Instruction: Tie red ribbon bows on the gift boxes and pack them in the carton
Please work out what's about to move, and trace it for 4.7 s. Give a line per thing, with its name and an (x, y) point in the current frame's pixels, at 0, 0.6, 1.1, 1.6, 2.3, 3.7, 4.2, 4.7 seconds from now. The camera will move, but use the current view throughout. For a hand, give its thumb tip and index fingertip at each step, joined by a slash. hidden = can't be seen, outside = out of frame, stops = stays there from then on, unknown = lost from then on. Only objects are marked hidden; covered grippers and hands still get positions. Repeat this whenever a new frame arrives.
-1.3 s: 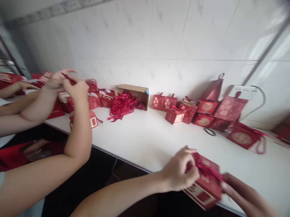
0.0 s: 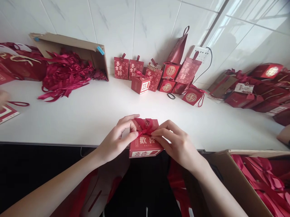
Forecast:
red gift box with ribbon bow: (145, 139) (146, 139) (147, 140) (146, 140) (146, 140) (138, 131) (146, 134) (146, 136)
left hand: (138, 131)/(134, 138) (138, 130)/(134, 137) (138, 130)/(134, 137) (136, 131)/(132, 138) (137, 130)/(128, 140) (135, 125)/(133, 115) (144, 124)/(144, 122) (149, 126)/(145, 129)
right hand: (156, 136)/(151, 137) (152, 135)/(156, 137) (151, 131)/(158, 137) (156, 132)/(161, 136) (155, 131)/(162, 140) (155, 149)/(158, 158) (132, 155)/(132, 172) (165, 139)/(165, 140)

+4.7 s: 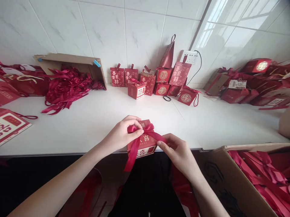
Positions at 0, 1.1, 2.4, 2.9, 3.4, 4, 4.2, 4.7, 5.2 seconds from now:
red gift box with ribbon bow: (142, 139) (143, 139) (151, 135) (190, 148) (255, 182) (269, 190) (270, 188) (276, 194) outside
left hand: (144, 130)/(141, 132) (144, 129)/(141, 123) (140, 127)/(136, 135) (198, 172)/(197, 181) (268, 216)/outside outside (272, 214)/(258, 216) outside outside
right hand: (159, 140)/(161, 141) (175, 136)/(172, 147) (153, 154)/(161, 115) (183, 160)/(230, 134) (231, 186)/outside (247, 200)/outside (249, 200)/outside (250, 200)/outside (261, 208)/outside

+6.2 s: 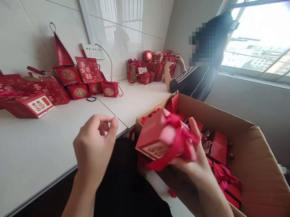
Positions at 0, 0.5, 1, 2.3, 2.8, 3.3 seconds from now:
red gift box with ribbon bow: (163, 139) (207, 141) (185, 150) hidden hidden hidden
red gift box with ribbon bow: (28, 105) (28, 105) (28, 105) (14, 114) (18, 125) (44, 122)
left hand: (118, 125)/(116, 129) (158, 140)/(160, 137) (158, 141)/(160, 138) (34, 135)/(34, 127) outside (43, 134)/(15, 124)
right hand: (176, 150)/(184, 122) (228, 143)/(210, 136) (191, 157)/(186, 150) (15, 113)/(32, 98) (27, 118)/(39, 115) unknown

